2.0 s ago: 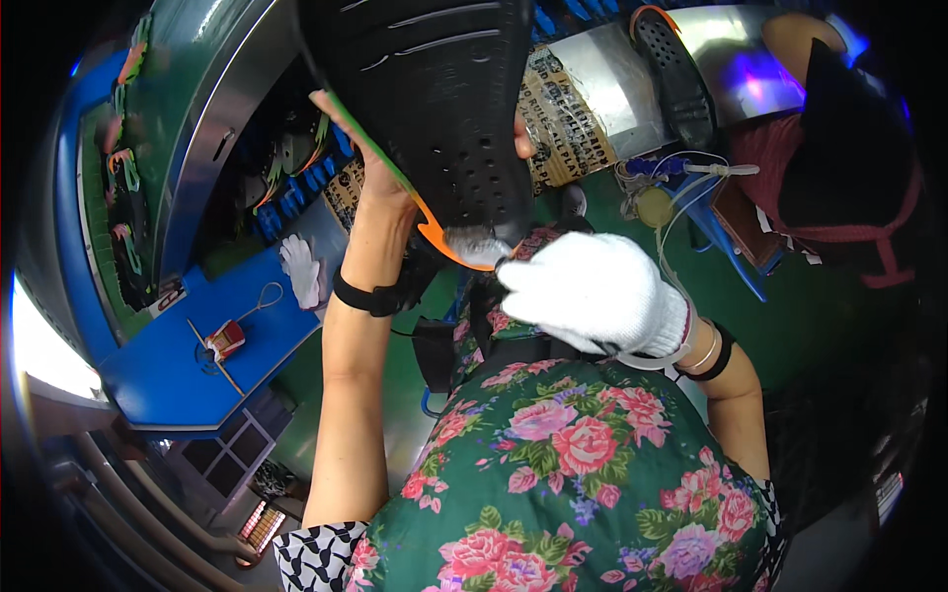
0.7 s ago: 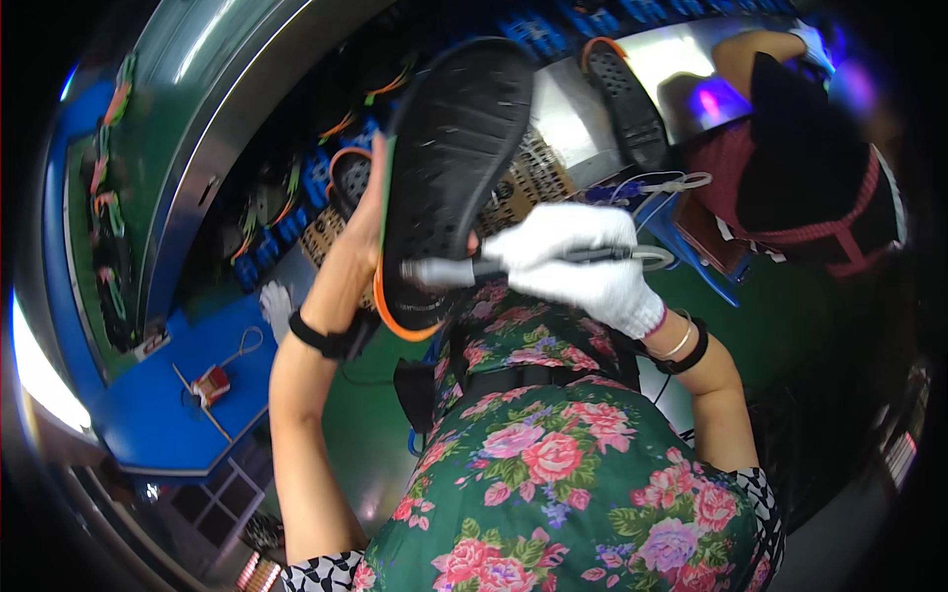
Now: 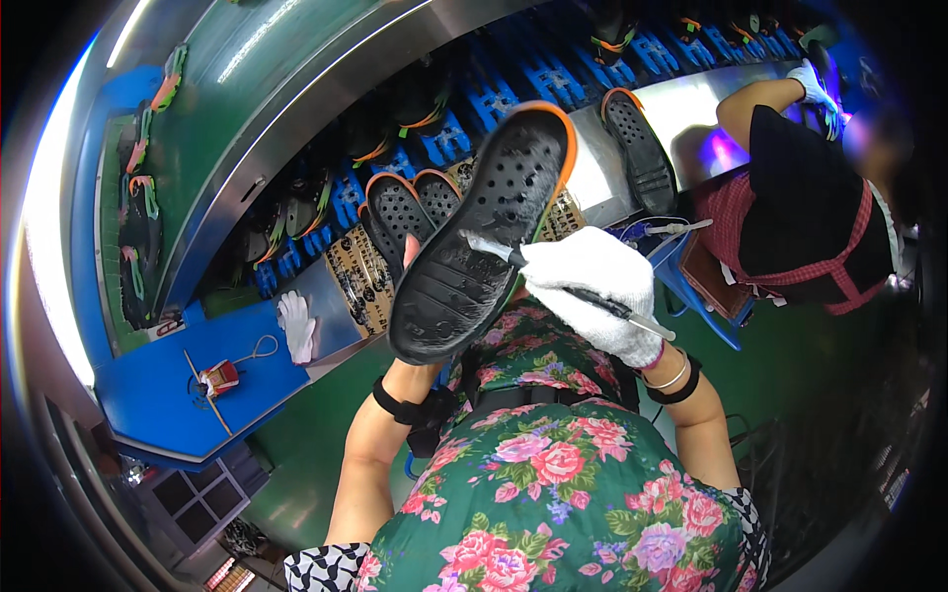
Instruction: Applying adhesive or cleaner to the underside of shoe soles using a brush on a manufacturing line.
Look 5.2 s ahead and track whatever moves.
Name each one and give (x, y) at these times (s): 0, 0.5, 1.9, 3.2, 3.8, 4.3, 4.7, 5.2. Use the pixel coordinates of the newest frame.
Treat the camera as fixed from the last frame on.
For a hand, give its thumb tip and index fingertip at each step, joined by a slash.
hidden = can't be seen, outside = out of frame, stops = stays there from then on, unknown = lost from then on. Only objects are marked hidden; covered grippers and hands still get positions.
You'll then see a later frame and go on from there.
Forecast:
glue brush with feed tube: (515, 256) (497, 218) (446, 273) (471, 320) (475, 308) (470, 332) (470, 316) (541, 145)
black shoe sole with orange heel: (481, 237) (466, 233) (411, 174) (406, 198) (451, 213) (498, 213) (477, 204) (478, 244)
left hand: (401, 239)/(473, 229) (415, 251)/(497, 223) (381, 212)/(475, 161) (340, 227)/(436, 153) (365, 203)/(482, 182) (427, 197)/(469, 200) (404, 189)/(455, 187) (427, 231)/(503, 230)
right hand: (540, 293)/(534, 275) (529, 271)/(513, 245) (486, 299)/(473, 280) (504, 354)/(488, 344) (508, 351)/(491, 339) (506, 371)/(483, 359) (496, 338)/(493, 329) (546, 189)/(536, 171)

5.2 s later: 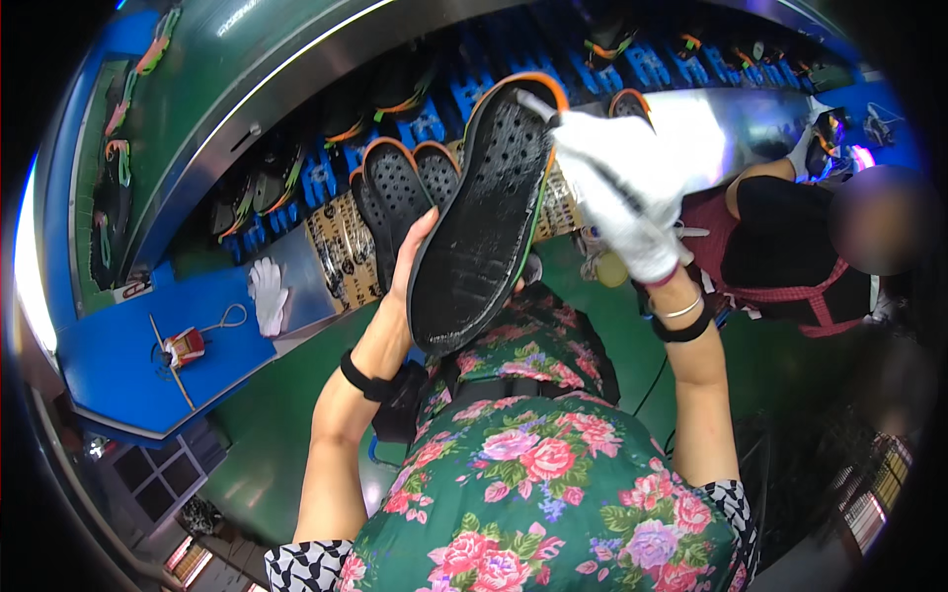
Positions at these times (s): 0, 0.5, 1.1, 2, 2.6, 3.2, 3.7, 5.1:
glue brush with feed tube: (563, 127) (532, 252) (563, 243) (630, 282) (641, 337) (597, 261) (537, 236) (563, 208)
black shoe sole with orange heel: (481, 219) (337, 212) (117, 162) stops
black shoe sole with orange heel: (630, 107) (630, 107) (630, 107) (630, 107) (608, 135) (241, 103) (186, 83) (169, 72)
black shoe sole with orange heel: hidden outside outside outside outside outside outside (233, 57)
left hand: (425, 202)/(503, 209) (269, 270)/(369, 192) (153, 194)/(158, 186) (406, 146)/(366, 109) (594, 173)/(592, 174) (268, 229)/(276, 189) (208, 86)/(190, 89) (304, 138)/(261, 109)
right hand: (561, 171)/(556, 151) (556, 265)/(552, 245) (584, 248)/(574, 228) (651, 294)/(654, 279) (649, 358)/(666, 345) (622, 271)/(618, 248) (565, 236)/(557, 217) (589, 211)/(589, 190)

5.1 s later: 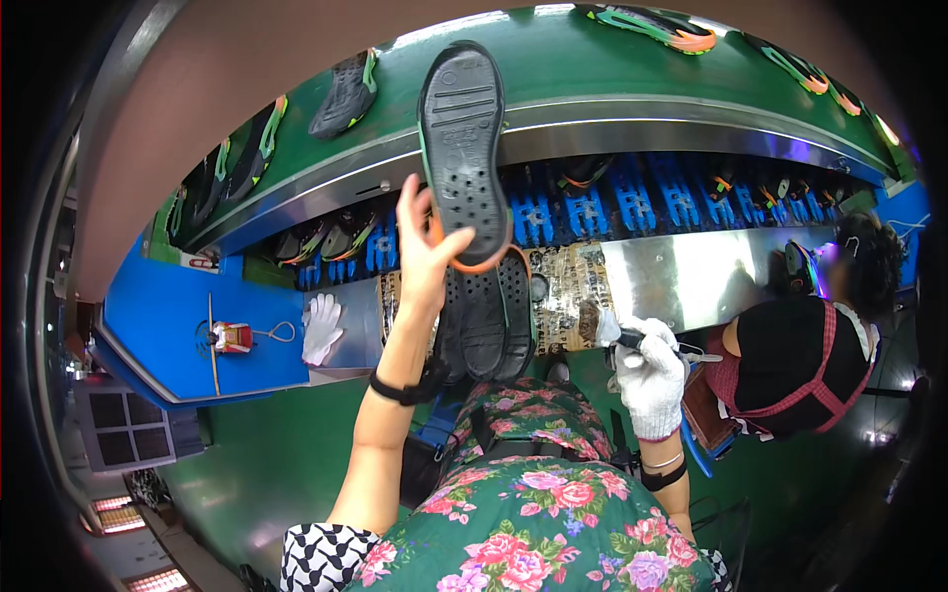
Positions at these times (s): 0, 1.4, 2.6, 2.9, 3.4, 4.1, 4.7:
glue brush with feed tube: (628, 337) (590, 277) (557, 338) (574, 347) (592, 330) (597, 329) (608, 316)
black shoe sole with orange heel: (464, 155) (564, 308) (566, 293) (583, 296) (652, 312) (629, 308) (646, 295)
left hand: (468, 227)/(428, 179) (484, 306)/(547, 294) (469, 292)/(539, 286) (454, 289)/(540, 281) (480, 297)/(545, 271) (482, 294)/(537, 271) (495, 288)/(547, 265)
right hand: (644, 343)/(647, 329) (589, 331)/(591, 302) (574, 368)/(576, 346) (583, 377)/(589, 356) (588, 375)/(595, 354) (593, 374)/(602, 349) (606, 358)/(611, 338)

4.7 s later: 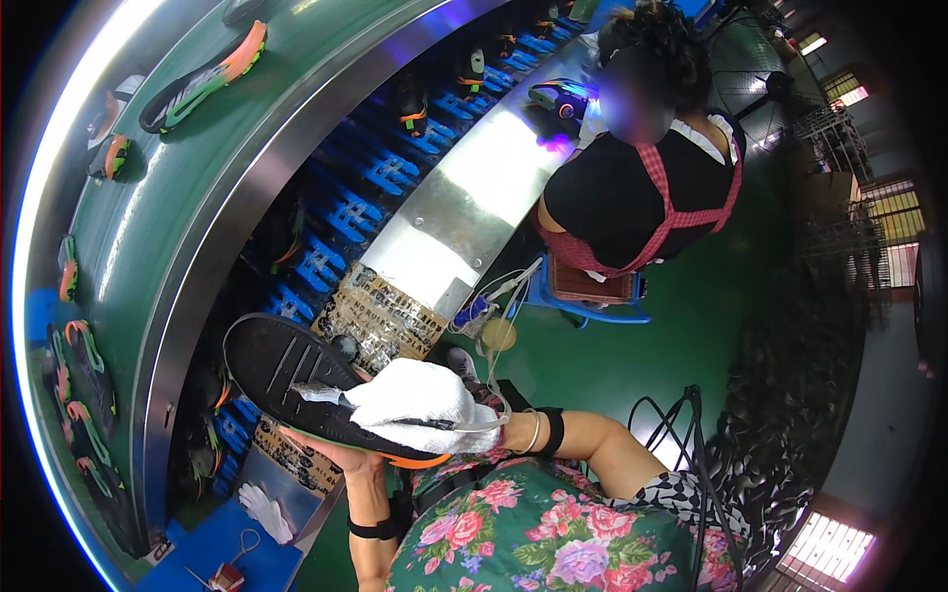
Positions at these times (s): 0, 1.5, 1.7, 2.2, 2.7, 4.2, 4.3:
glue brush with feed tube: (347, 398) (355, 401) (354, 403) (355, 409) (344, 438) (354, 433) (354, 429)
black shoe sole with orange heel: (326, 389) (333, 389) (333, 390) (332, 395) (332, 388) (269, 392) (269, 394)
left hand: (279, 432)/(298, 369) (286, 432)/(307, 372) (286, 433)/(307, 373) (290, 435)/(309, 370) (292, 432)/(342, 366) (250, 415)/(304, 370) (246, 417)/(301, 370)
right hand: (382, 428)/(363, 417) (389, 429)/(371, 418) (387, 431)/(369, 420) (390, 432)/(377, 424) (382, 456)/(356, 454) (385, 452)/(367, 442) (386, 446)/(369, 438)

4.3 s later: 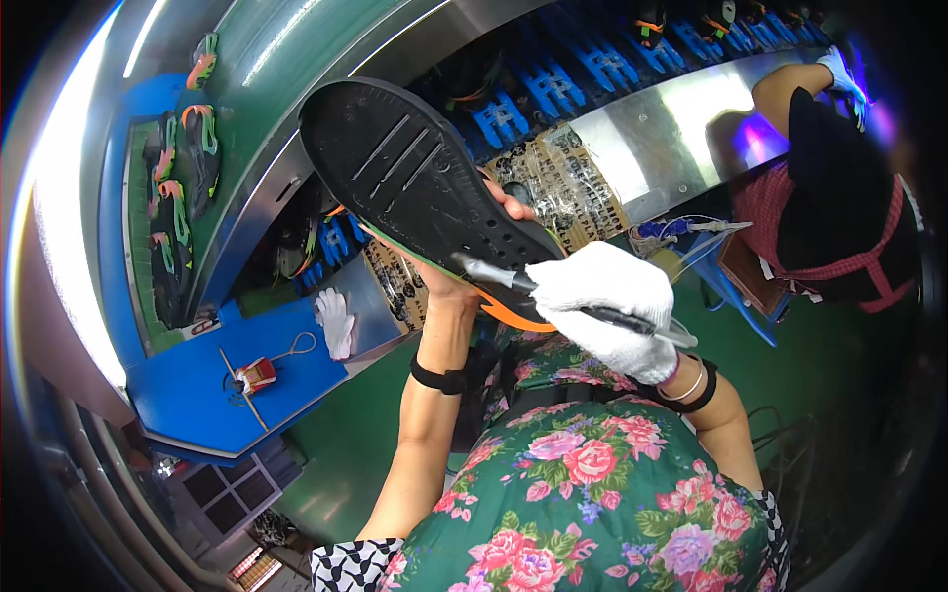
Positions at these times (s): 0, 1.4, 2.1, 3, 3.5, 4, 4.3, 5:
glue brush with feed tube: (521, 281) (571, 252) (559, 263) (557, 287) (568, 289) (575, 292) (572, 299) (567, 305)
black shoe sole with orange heel: (430, 200) (467, 167) (438, 181) (443, 174) (439, 168) stops
left hand: (385, 215)/(483, 188) (384, 209)/(518, 179) (362, 227)/(494, 162) (367, 209)/(503, 163) (386, 203)/(509, 163) (389, 202)/(514, 161) (381, 198)/(514, 159) (362, 215)/(509, 158)
right hand: (545, 318)/(538, 298) (589, 287)/(589, 267) (579, 294)/(581, 283) (586, 313)/(584, 301) (595, 323)/(587, 305) (599, 329)/(592, 313) (596, 339)/(587, 327) (595, 349)/(582, 345)

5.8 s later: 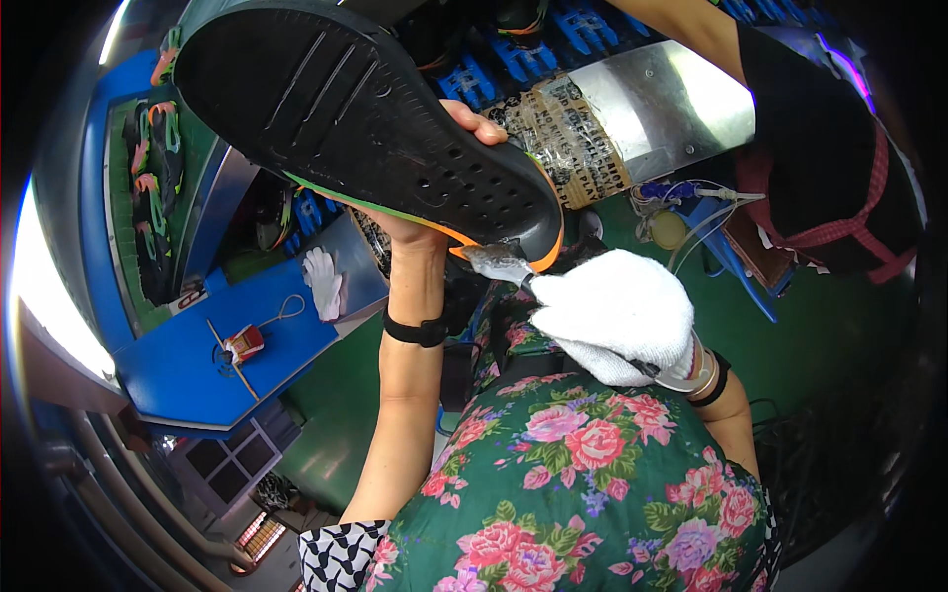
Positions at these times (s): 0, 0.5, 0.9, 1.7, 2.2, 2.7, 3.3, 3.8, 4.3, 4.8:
glue brush with feed tube: (530, 281) (528, 292) (516, 331) (500, 290) (491, 320) (545, 184) (522, 226) (470, 145) (453, 199) (489, 182)
black shoe sole with orange heel: (370, 130) (414, 130) (444, 137) (512, 157) (520, 192) (521, 189) (495, 186) (487, 180) (485, 163) (456, 163)
left hand: (322, 165)/(454, 117) (314, 173)/(476, 118) (324, 150)/(479, 95) (428, 103)/(528, 127) (486, 114)/(536, 170) (475, 163)/(534, 158) (412, 216)/(505, 180) (426, 210)/(526, 169) (435, 209)/(525, 173) (404, 197)/(486, 140)
right hand: (560, 328)/(538, 320) (561, 316)/(554, 305) (554, 339)/(541, 330) (539, 334)/(509, 327) (536, 335)/(511, 330) (572, 210)/(562, 185) (554, 262)/(544, 252) (533, 230)/(493, 200) (515, 247)/(486, 215) (526, 239)/(509, 218)

